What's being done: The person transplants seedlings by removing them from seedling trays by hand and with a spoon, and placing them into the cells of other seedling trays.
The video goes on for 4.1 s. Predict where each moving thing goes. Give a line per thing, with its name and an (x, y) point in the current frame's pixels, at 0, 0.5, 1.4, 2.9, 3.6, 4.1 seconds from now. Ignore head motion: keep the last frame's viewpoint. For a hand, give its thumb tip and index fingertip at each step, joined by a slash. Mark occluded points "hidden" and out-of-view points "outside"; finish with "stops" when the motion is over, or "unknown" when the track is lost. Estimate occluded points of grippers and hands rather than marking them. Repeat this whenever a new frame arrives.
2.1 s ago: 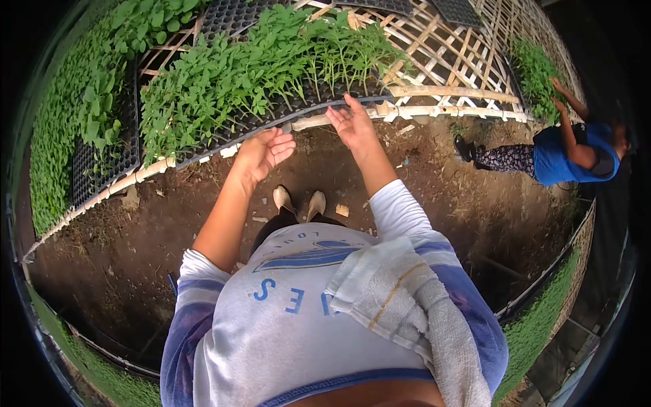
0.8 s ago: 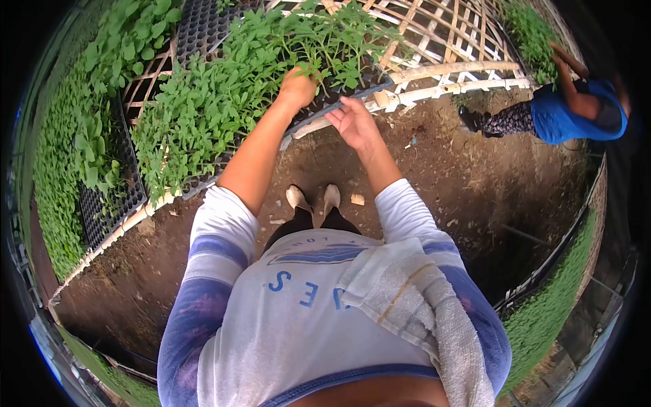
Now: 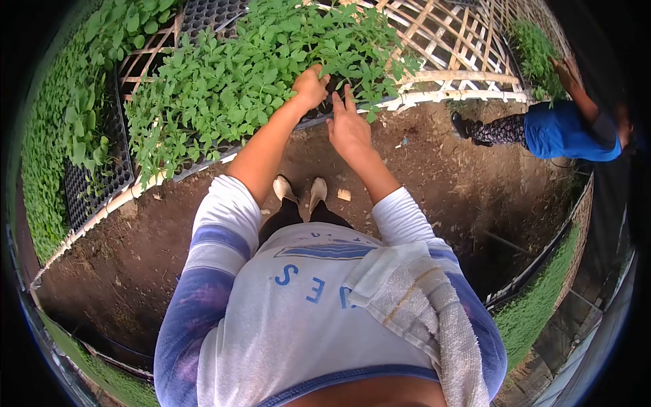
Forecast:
small tomato seedling: (325, 77) (325, 79) (324, 84) outside outside outside
left hand: (327, 78)/(324, 73) (338, 95)/(336, 79) (334, 97)/(329, 93) outside outside outside
right hand: (332, 121)/(338, 96) (335, 116)/(332, 94) (344, 110)/(342, 87) (438, 89)/(438, 86) (432, 85)/(430, 82) (433, 81)/(432, 79)

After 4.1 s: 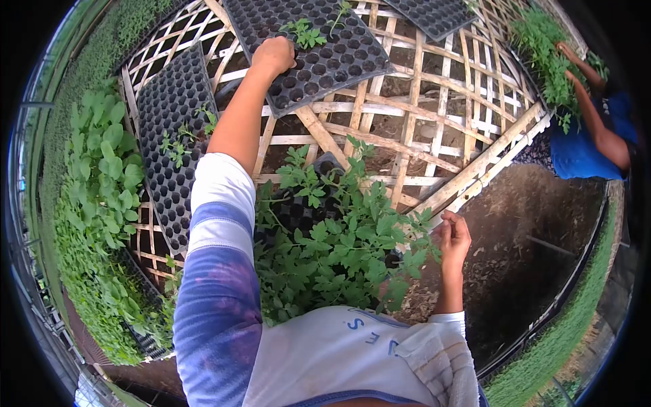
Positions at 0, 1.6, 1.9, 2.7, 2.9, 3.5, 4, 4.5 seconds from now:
metal spoon: (198, 244) (198, 244) (198, 244) (198, 244) (198, 244) (205, 208) (243, 391) hidden
left hand: (292, 64)/(289, 55) (250, 358)/(236, 321) (316, 392)/(316, 381) (279, 400)/(280, 392) (194, 372)/(191, 363) (200, 211)/(200, 201) (206, 363)/(203, 354) (331, 323)/(325, 323)
right hand: (447, 221)/(445, 215) (376, 302)/(368, 296) (363, 311)/(358, 311) (334, 324)/(329, 307) (326, 320)/(322, 303) (342, 329)/(330, 323) (345, 327)/(330, 317) (356, 318)/(340, 305)

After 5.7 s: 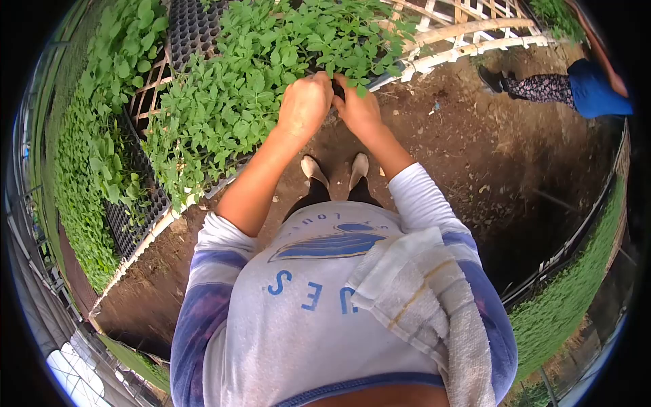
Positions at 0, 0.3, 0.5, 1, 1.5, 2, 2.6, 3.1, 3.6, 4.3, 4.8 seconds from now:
metal spoon: hidden hidden hidden hidden hidden hidden hidden hidden hidden (281, 204) (307, 176)
left hand: (326, 88)/(323, 81) (315, 91)/(315, 84) (300, 81)/(298, 78) (307, 74)/(306, 71) (305, 72)/(306, 67) (308, 68)/(309, 68) (275, 134)/(281, 118) (300, 157)/(302, 139) (305, 155)/(306, 148) (279, 165)/(279, 160) (335, 136)/(334, 121)
right hand: (337, 98)/(336, 76) (330, 88)/(329, 79) (325, 91)/(326, 82) (329, 89)/(329, 83) (374, 112)/(375, 109) (335, 95)/(338, 82) (351, 114)/(347, 97) (345, 89)/(346, 81) (366, 113)/(360, 107) (362, 77)/(363, 53) (397, 69)/(409, 42)

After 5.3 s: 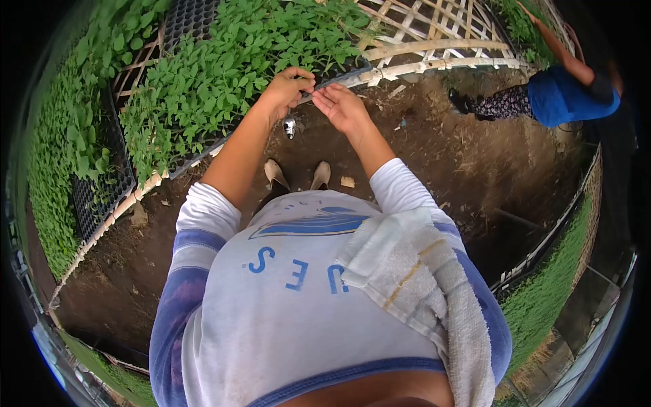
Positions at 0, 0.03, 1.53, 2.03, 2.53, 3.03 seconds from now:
left hand: (312, 83)/(311, 77) (311, 81)/(310, 76) (310, 72)/(306, 71) (306, 73)/(306, 74) (313, 78)/(310, 80) (302, 93)/(305, 90)
right hand: (327, 88)/(328, 85) (327, 86)/(328, 84) (323, 79)/(333, 81) (328, 82)/(334, 83) (313, 92)/(316, 74) (312, 90)/(313, 83)

